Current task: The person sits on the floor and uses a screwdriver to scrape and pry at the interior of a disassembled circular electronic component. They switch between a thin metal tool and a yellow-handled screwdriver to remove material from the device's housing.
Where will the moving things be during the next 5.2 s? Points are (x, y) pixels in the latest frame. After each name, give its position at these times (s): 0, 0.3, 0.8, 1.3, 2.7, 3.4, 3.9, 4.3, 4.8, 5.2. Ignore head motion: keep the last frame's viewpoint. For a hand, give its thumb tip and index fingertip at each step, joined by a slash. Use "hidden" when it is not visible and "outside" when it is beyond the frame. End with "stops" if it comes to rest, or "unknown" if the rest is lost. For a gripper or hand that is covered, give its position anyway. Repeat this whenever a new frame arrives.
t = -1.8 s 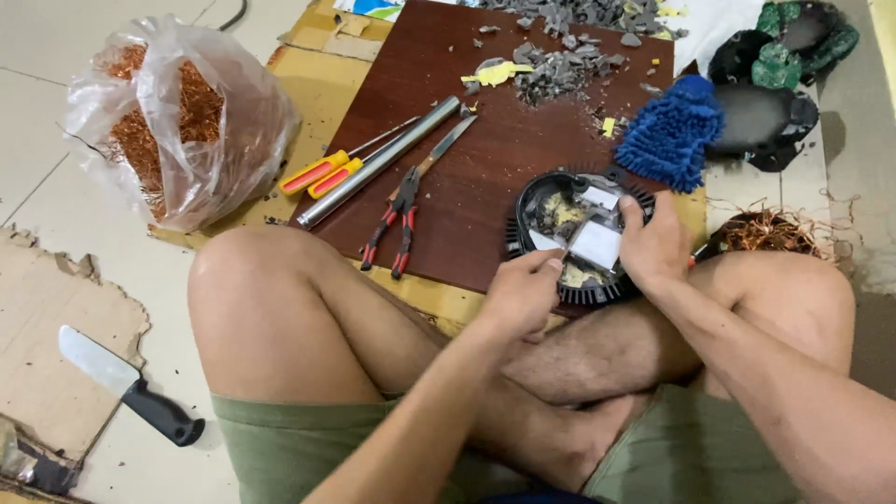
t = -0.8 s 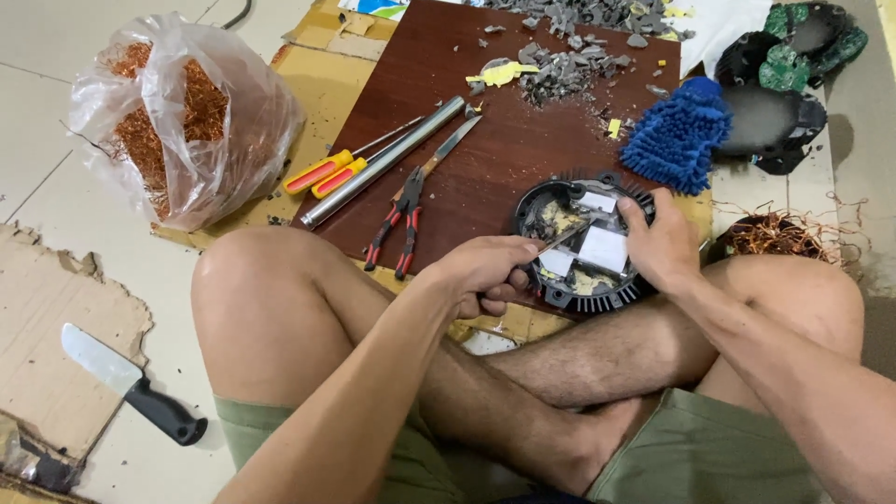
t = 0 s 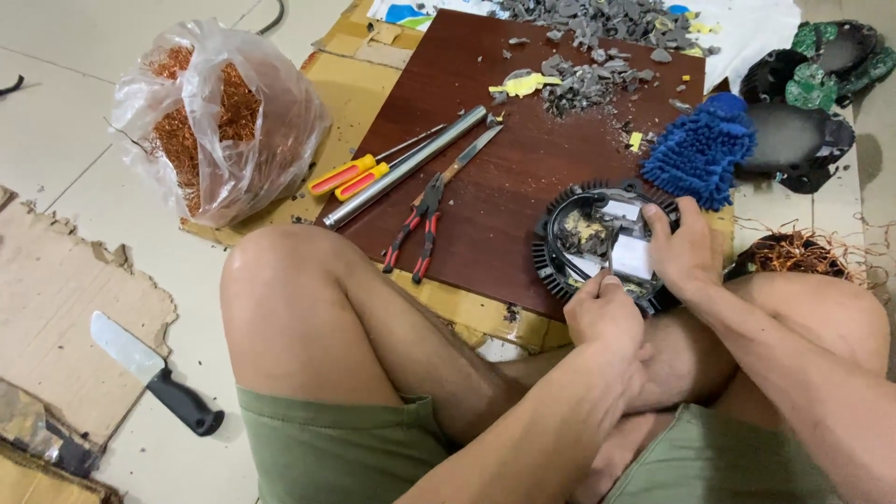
round black finned housing: (602, 248) (597, 240) (596, 251) (599, 252) (603, 250) (602, 253) (610, 262) (629, 234) (628, 240) (628, 245)
thin metal flathead screwdriver: (609, 262) (604, 250) (586, 255) (579, 255) (564, 249) (586, 212) (564, 274) (606, 267) (606, 255) (612, 250)
left hand: (612, 275)/(612, 268) (619, 267)/(618, 260) (564, 262)/(570, 255) (554, 265)/(561, 258) (539, 252)/(538, 256) (549, 235)/(543, 236) (555, 300)/(553, 286) (585, 292)/(592, 281) (584, 270)/(594, 264) (587, 258)/(594, 259)
right hand: (650, 206)/(665, 213) (653, 207)/(670, 214) (643, 209)/(659, 212) (641, 213)/(659, 215) (614, 243)/(667, 200) (618, 241)/(679, 236) (603, 209)/(629, 226) (666, 167)/(684, 197) (659, 175)/(677, 198) (659, 179)/(675, 198)

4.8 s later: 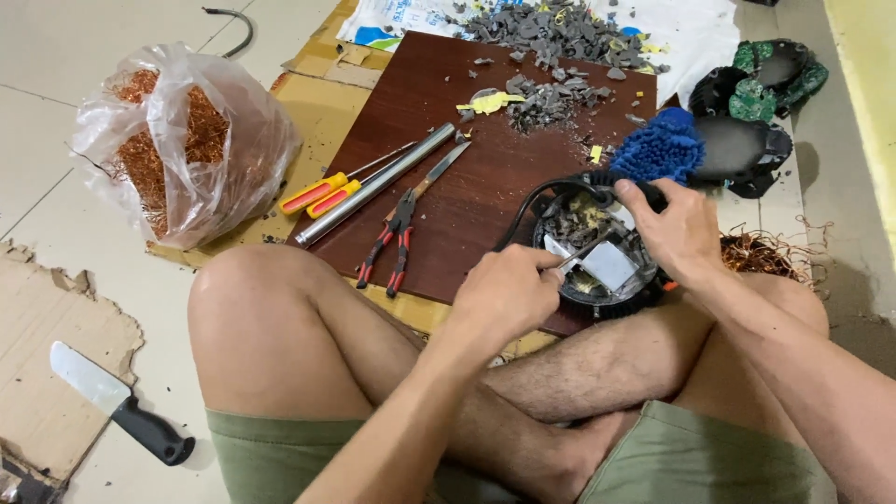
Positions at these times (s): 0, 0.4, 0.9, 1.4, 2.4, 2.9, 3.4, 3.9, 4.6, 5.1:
round black finned housing: (595, 245) (596, 250) (592, 250) (603, 251) (600, 241) (593, 246) (597, 247) (595, 247) (579, 259) (565, 263)
thin metal flathead screwdriver: (571, 259) (577, 254) (571, 249) (568, 253) (561, 261) (555, 246) (583, 259) (557, 261) (521, 264) (535, 279)
left hand: (550, 274)/(561, 268) (553, 263)/(561, 264) (548, 262)/(555, 262) (577, 251)/(577, 262) (534, 279)/(541, 271) (525, 258)/(543, 249) (549, 275)/(551, 270) (565, 283)/(568, 284) (500, 276)/(507, 269) (509, 306)/(513, 295)
right hand: (620, 183)/(639, 204) (620, 186)/(637, 204) (621, 187)/(637, 200) (620, 187)/(634, 203) (635, 199)/(647, 197) (622, 202)/(645, 186) (628, 198)/(640, 195) (642, 196)/(653, 224) (612, 210)/(625, 217) (565, 245)/(625, 211)

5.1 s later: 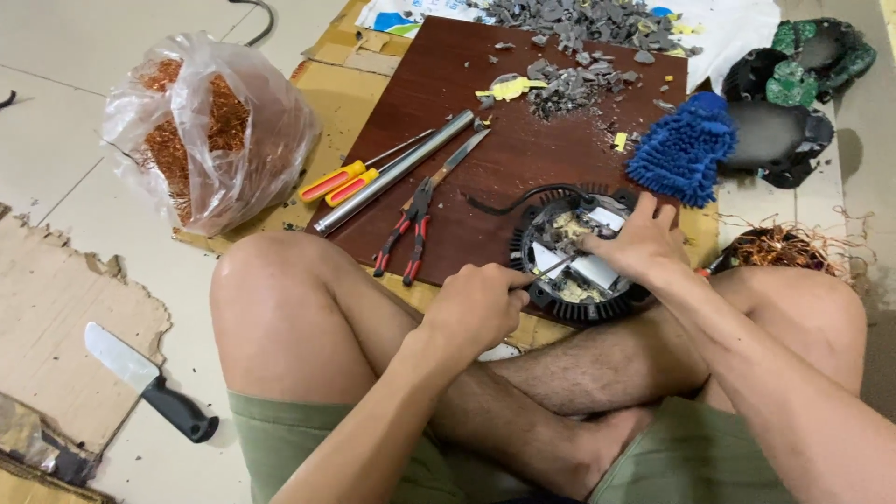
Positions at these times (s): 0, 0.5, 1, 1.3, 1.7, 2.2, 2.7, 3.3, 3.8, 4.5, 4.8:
round black finned housing: (581, 255) (580, 255) (579, 207) (594, 113) (560, 108) (626, 109) (592, 246) (582, 252) (580, 251) (587, 249) (577, 252)
thin metal flathead screwdriver: (549, 270) (550, 261) (482, 226) (485, 226) (485, 225) (487, 228) (523, 268) (511, 270) (522, 275) (549, 287) (523, 278)
left hand: (522, 298)/(526, 286) (512, 276)/(516, 276) (466, 252)/(469, 240) (467, 249)/(479, 241) (467, 248)/(478, 242) (470, 259)/(477, 242) (494, 292)/(503, 282) (475, 281)/(489, 276) (481, 292)/(496, 279) (534, 326)/(538, 309) (507, 303)/(513, 295)
right hand: (580, 236)/(643, 201) (581, 233)/(636, 192) (610, 202)/(612, 208) (598, 130)/(638, 100) (582, 137)/(599, 96) (643, 119)/(688, 86) (631, 223)/(628, 208) (621, 242)/(652, 213) (617, 240)/(656, 209) (627, 236)/(630, 211) (599, 230)/(615, 220)

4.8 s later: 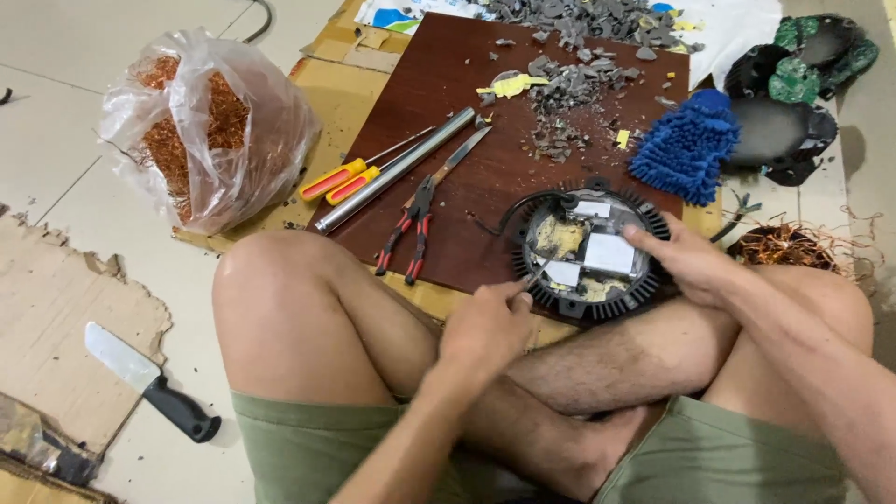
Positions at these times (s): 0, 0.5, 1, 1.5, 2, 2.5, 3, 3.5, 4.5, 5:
round black finned housing: (589, 251) (588, 252) (573, 266) (570, 267) (585, 255) (575, 257) (571, 264) (585, 267) (583, 256) (586, 253)
thin metal flathead screwdriver: (536, 277) (528, 259) (524, 281) (528, 309) (525, 284) (538, 281) (548, 299) (569, 278) (550, 283) (569, 278)
left hand: (520, 303)/(525, 295) (492, 255)/(499, 257) (495, 289)/(481, 291) (499, 348)/(507, 340) (501, 299)/(510, 289) (506, 293)/(515, 289) (518, 318)/(526, 311) (540, 297)/(534, 291) (528, 305)/(532, 305) (539, 315)/(536, 320)
right hand: (613, 229)/(629, 218) (624, 208)/(641, 220) (585, 212)/(594, 212) (587, 209)/(596, 212) (612, 206)/(622, 212) (555, 247)/(635, 194) (583, 257)/(631, 203) (590, 259)/(641, 208) (593, 248)/(648, 195) (596, 248)/(649, 195)

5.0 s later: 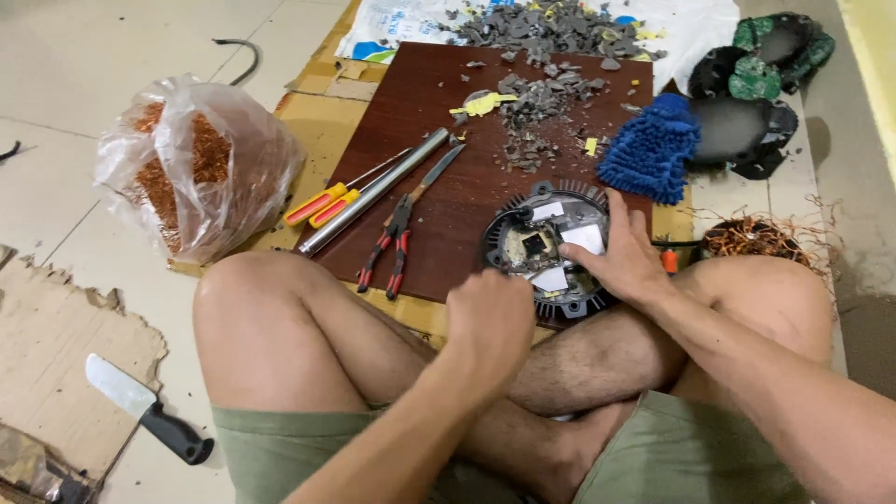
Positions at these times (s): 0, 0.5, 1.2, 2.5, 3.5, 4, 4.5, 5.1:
thin metal flathead screwdriver: (533, 274) (529, 276) (523, 278) (540, 325) (537, 297) (536, 293) (539, 293) (546, 283)
left hand: (507, 312)/(507, 317) (495, 276)/(485, 268) (497, 277)/(484, 272) (521, 361)/(536, 339) (522, 344)/(524, 314) (519, 353)/(519, 324) (530, 334)/(530, 326) (531, 324)/(532, 326)
right hand: (561, 244)/(608, 191) (558, 248)/(600, 193) (561, 253)/(604, 194) (580, 247)/(609, 182) (595, 249)/(613, 196) (609, 251)/(612, 196) (610, 250)/(615, 198) (596, 243)/(602, 213)

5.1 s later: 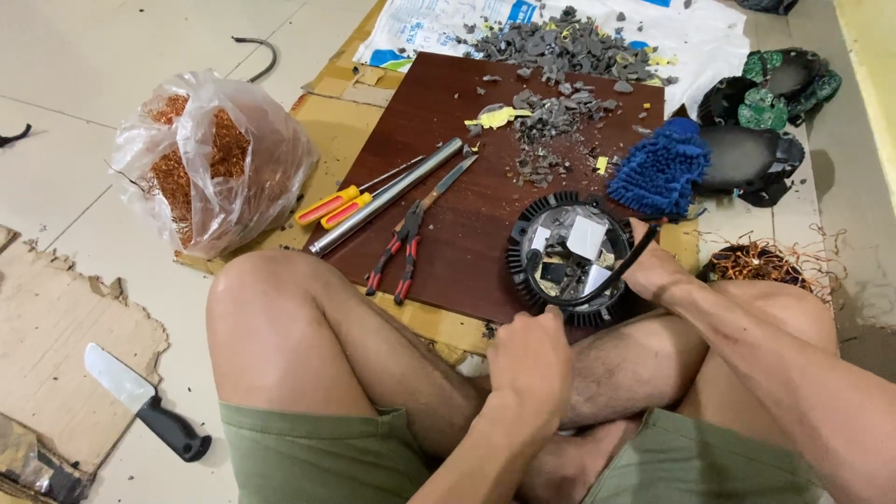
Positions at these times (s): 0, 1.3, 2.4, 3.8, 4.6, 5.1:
round black finned housing: (574, 258) (580, 229) (573, 235) (583, 243) (586, 247) (589, 248)
thin metal flathead screwdriver: (561, 295) (547, 262) (559, 270) (550, 274) (547, 275) (566, 267)
left hand: (545, 335)/(545, 337) (529, 286)/(536, 275) (544, 300)/(552, 287) (526, 293)/(536, 286) (523, 276)/(523, 271) (545, 282)/(548, 277)
right hand: (609, 259)/(616, 230) (616, 248)/(646, 229) (583, 233)/(631, 183) (590, 242)/(634, 188) stops

